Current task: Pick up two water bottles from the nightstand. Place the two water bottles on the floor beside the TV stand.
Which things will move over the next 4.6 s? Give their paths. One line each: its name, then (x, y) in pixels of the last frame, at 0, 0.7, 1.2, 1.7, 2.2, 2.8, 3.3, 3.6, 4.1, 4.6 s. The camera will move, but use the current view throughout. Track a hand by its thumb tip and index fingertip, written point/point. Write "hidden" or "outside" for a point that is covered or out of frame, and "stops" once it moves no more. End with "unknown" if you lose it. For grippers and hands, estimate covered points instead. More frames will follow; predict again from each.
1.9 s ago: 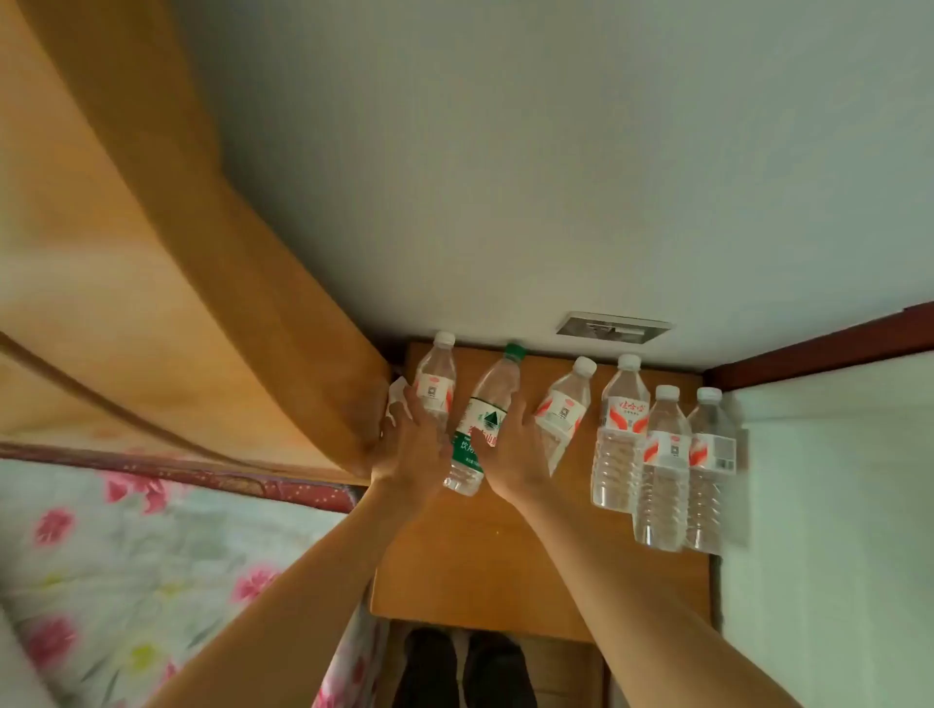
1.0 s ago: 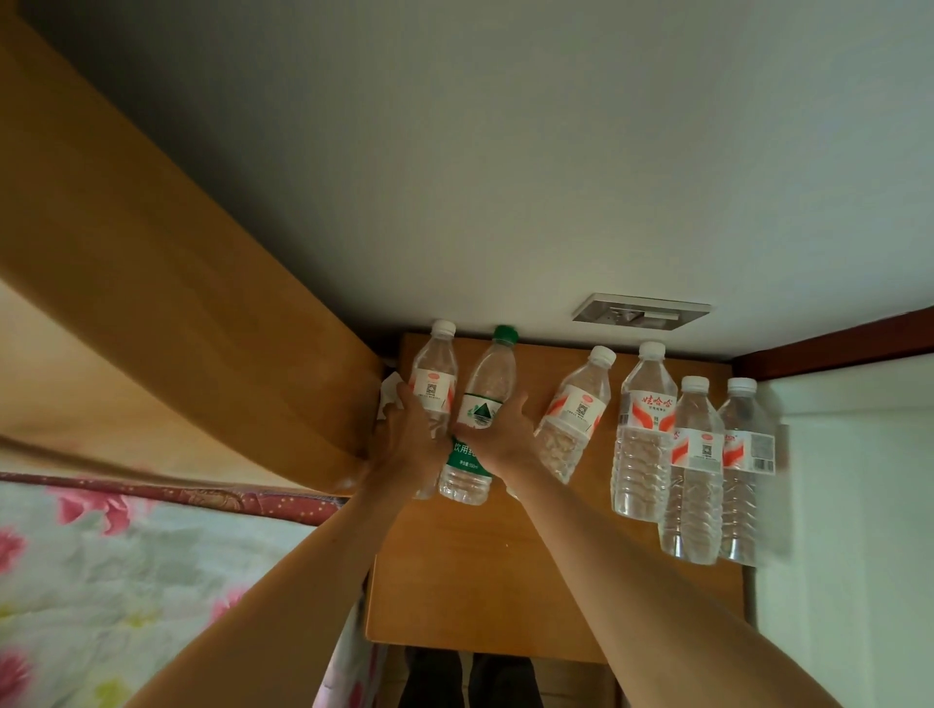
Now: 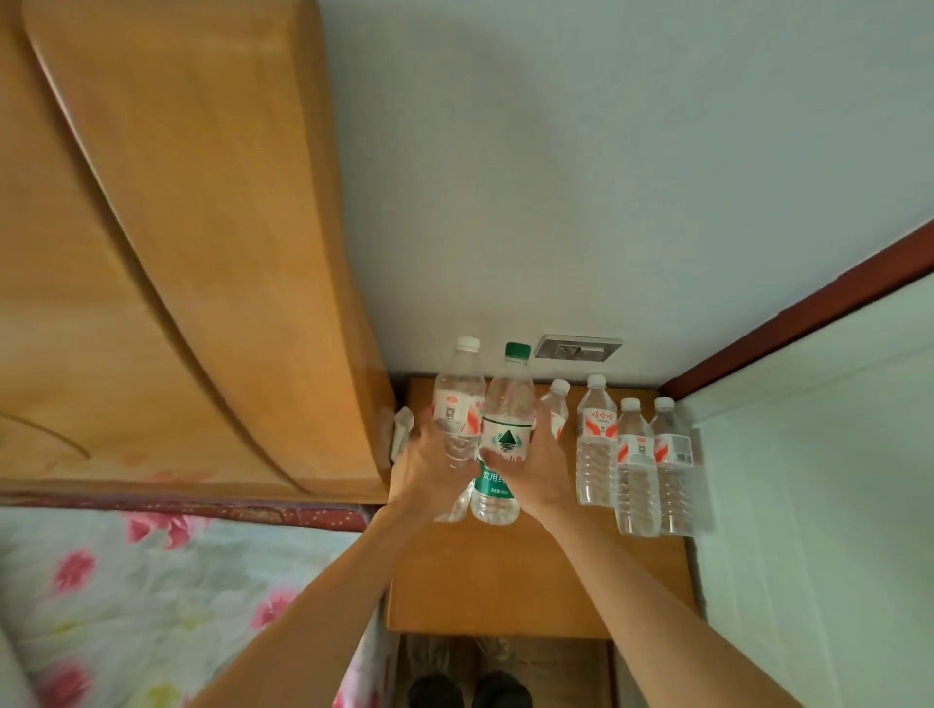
white-capped water bottle with red label: (457, 428) (451, 428) (36, 648) hidden hidden hidden hidden hidden hidden hidden
green-capped water bottle with green label: (505, 434) (540, 423) (235, 531) hidden hidden hidden hidden hidden hidden hidden
left hand: (479, 457)/(438, 419) (500, 477)/(424, 413) (198, 673)/(9, 652) unknown
right hand: (468, 453)/(518, 396) (502, 463)/(549, 369) (154, 647)/(227, 413) unknown

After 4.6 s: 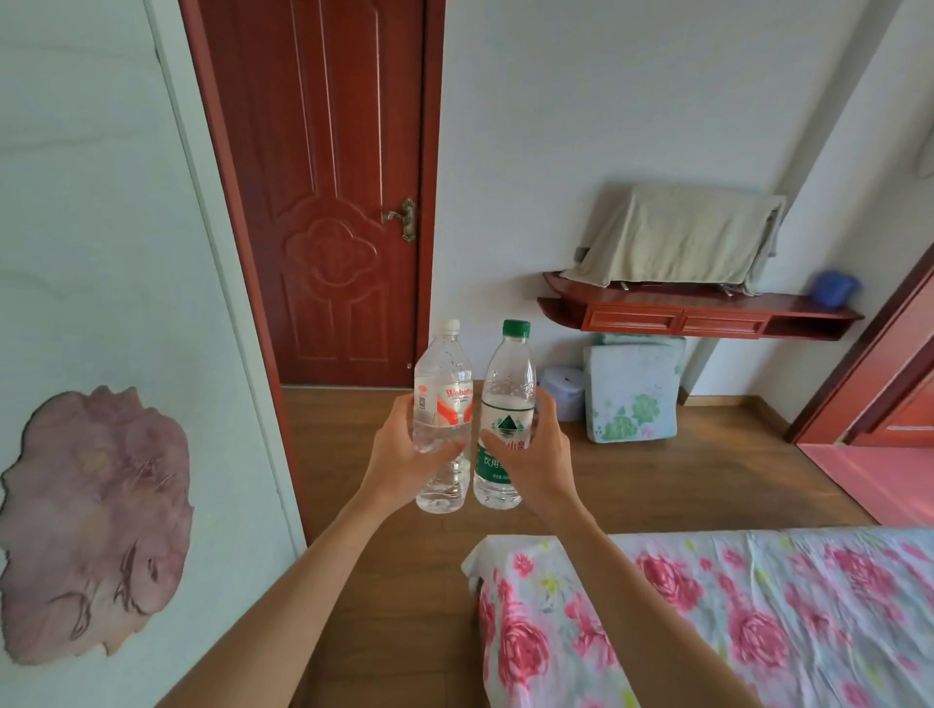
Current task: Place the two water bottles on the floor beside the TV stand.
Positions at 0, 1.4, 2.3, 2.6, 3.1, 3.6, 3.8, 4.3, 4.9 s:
white-capped water bottle with red label: (444, 416) (419, 279) (477, 252) (512, 254) (585, 261) (650, 264) (670, 267) (731, 270) (783, 278)
green-capped water bottle with green label: (505, 416) (453, 288) (504, 260) (537, 262) (609, 270) (673, 271) (694, 277) (756, 280) (810, 287)
left hand: (470, 437)/(434, 397) (437, 283)/(414, 276) (486, 258)/(475, 246) (520, 261)/(510, 249) (591, 270)/(583, 257) (654, 271)/(648, 261) (676, 274)/(670, 264) (738, 276)/(734, 266) (788, 284)/(783, 276)
right hand: (481, 433)/(521, 388) (440, 297)/(465, 273) (491, 264)/(516, 252) (525, 266)/(548, 255) (596, 271)/(624, 263) (659, 273)/(688, 266) (680, 277)/(710, 271) (740, 280)/(771, 276) (794, 287)/(828, 283)

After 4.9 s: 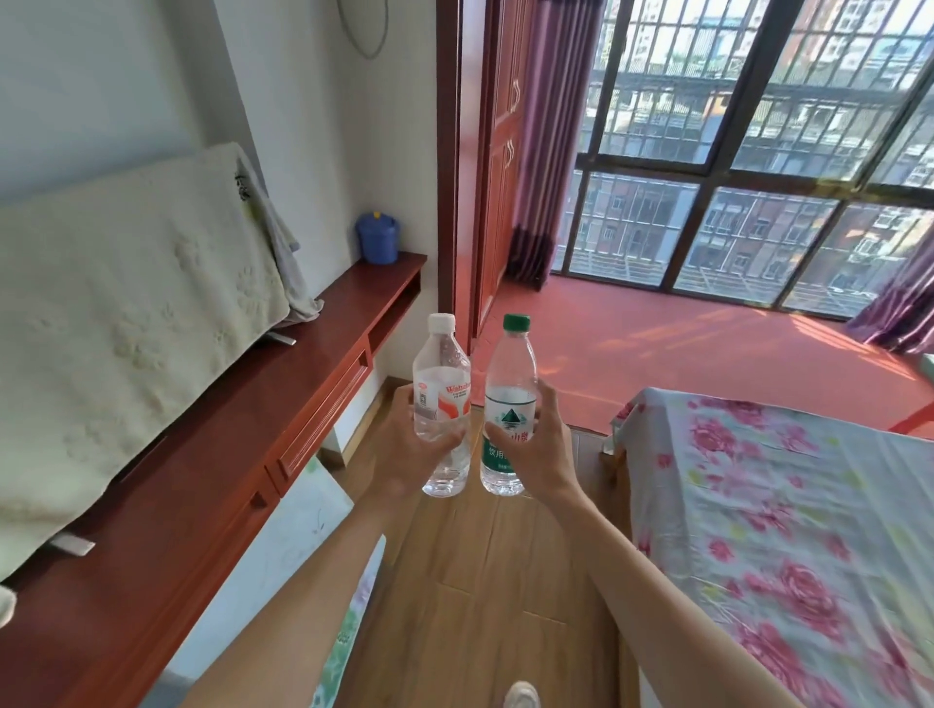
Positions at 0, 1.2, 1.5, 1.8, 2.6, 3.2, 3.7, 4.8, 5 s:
white-capped water bottle with red label: (442, 406) (484, 238) (475, 219) (470, 216) (462, 227) (441, 270) (431, 316) (407, 377) (407, 382)
green-capped water bottle with green label: (509, 406) (517, 229) (503, 211) (495, 208) (476, 215) (454, 257) (445, 303) (413, 363) (412, 368)
left hand: (470, 424)/(430, 393) (497, 252)/(473, 246) (487, 233)/(466, 228) (482, 231)/(461, 226) (470, 243)/(449, 246) (452, 291)/(432, 293) (441, 339)/(424, 334) (413, 390)/(398, 386) (414, 394)/(396, 389)
right hand: (485, 424)/(528, 377) (504, 257)/(522, 232) (491, 239)/(508, 216) (483, 233)/(497, 213) (471, 245)/(469, 227) (456, 290)/(451, 274) (449, 335)/(444, 319) (410, 380)/(407, 366) (409, 384)/(406, 370)

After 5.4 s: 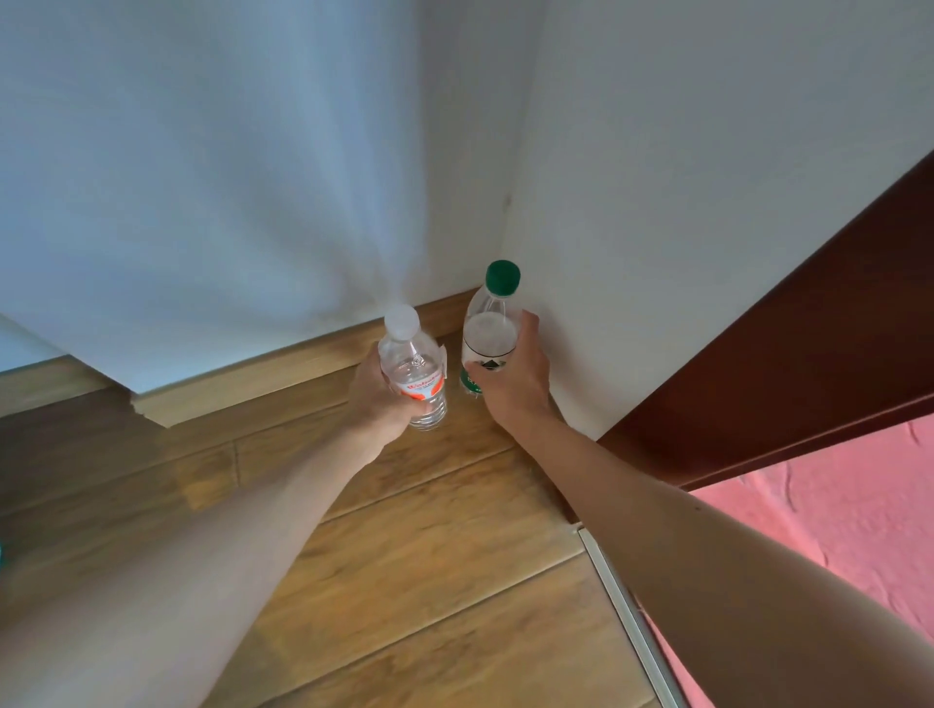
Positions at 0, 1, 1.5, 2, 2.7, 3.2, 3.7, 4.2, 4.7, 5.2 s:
white-capped water bottle with red label: (413, 371) (430, 351) (442, 363) (446, 390) (443, 399) (443, 399) (443, 399) (443, 399) (443, 399) hidden
green-capped water bottle with green label: (490, 330) (485, 334) (494, 345) (499, 370) (508, 385) (508, 385) (508, 385) (508, 385) (508, 385) hidden
left hand: (443, 412)/(411, 351) (453, 391)/(430, 333) (465, 403)/(435, 342) (467, 428)/(444, 364) (441, 493)/(398, 435) outside/(294, 621) unknown
right hand: (469, 367)/(506, 314) (463, 364)/(503, 317) (467, 378)/(511, 331) (465, 400)/(514, 356) (486, 481)/(525, 421) outside/(441, 601) unknown

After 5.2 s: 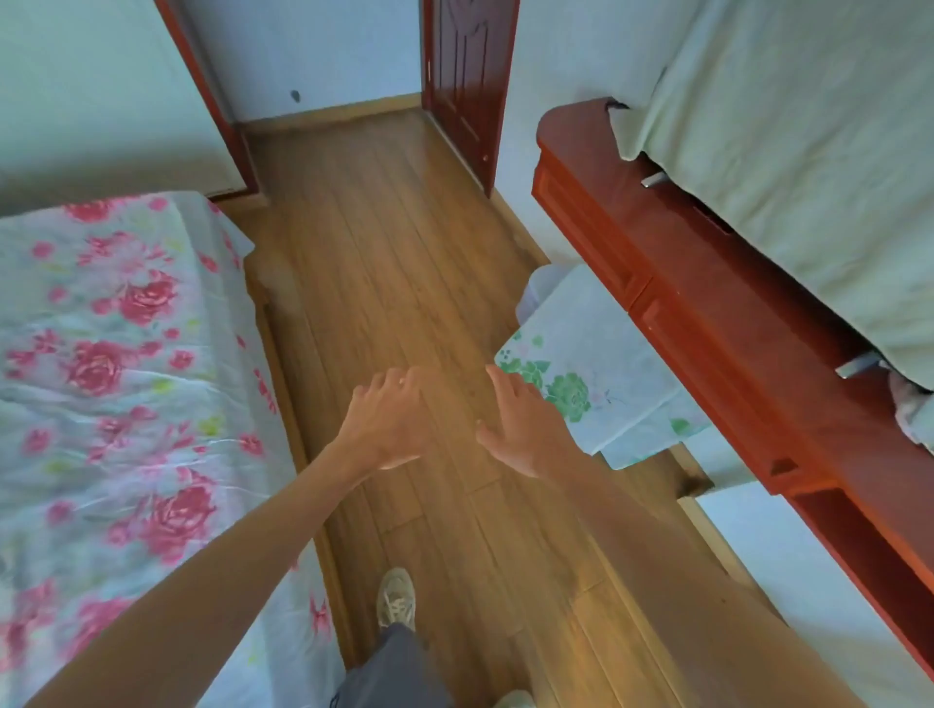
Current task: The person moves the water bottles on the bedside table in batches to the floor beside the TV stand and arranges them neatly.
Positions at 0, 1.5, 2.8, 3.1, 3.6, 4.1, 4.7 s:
left hand: (435, 423)/(422, 365) (261, 135)/(235, 117) (165, 17)/(140, 3) outside outside outside outside
right hand: (476, 420)/(493, 360) (290, 123)/(285, 80) (181, 7)/outside outside outside outside outside

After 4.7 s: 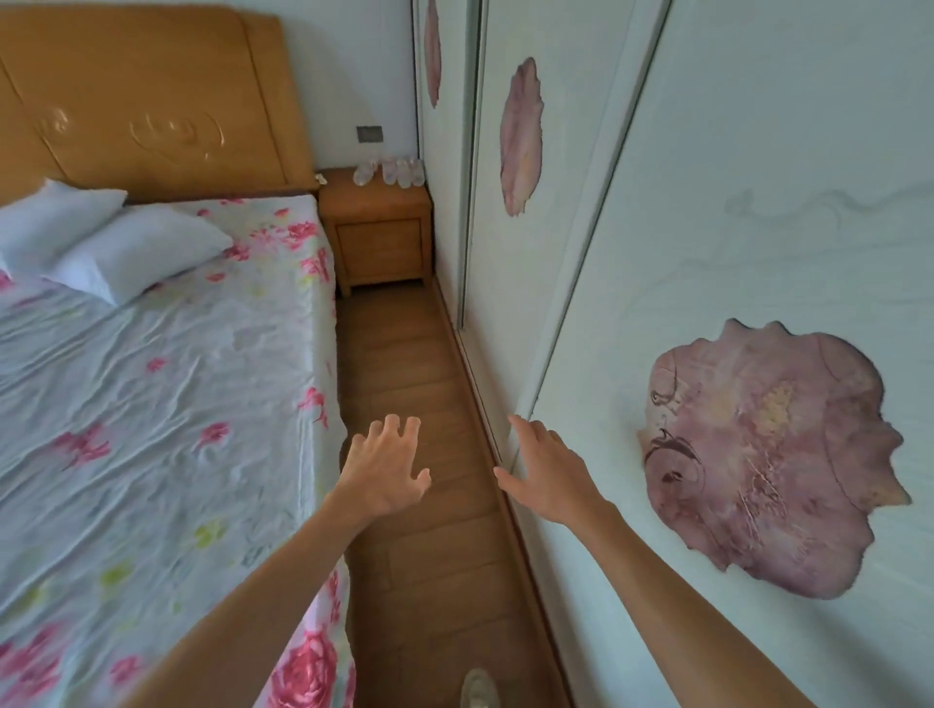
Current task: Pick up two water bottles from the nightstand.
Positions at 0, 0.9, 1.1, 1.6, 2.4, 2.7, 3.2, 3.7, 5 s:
left hand: (437, 466)/(419, 418) (349, 328)/(328, 302) (334, 295)/(315, 273) (325, 250)/(306, 231) (338, 184)/(325, 170) (333, 165)/(322, 155) (324, 130)/(317, 121) (331, 118)/(326, 111) (361, 132)/(360, 124)
right hand: (495, 460)/(511, 410) (396, 321)/(402, 287) (377, 294)/(385, 261) (367, 253)/(372, 227) (367, 186)/(371, 168) (362, 171)/(367, 156) (346, 135)/(354, 122) (350, 122)/(357, 112) (367, 132)/(374, 127)

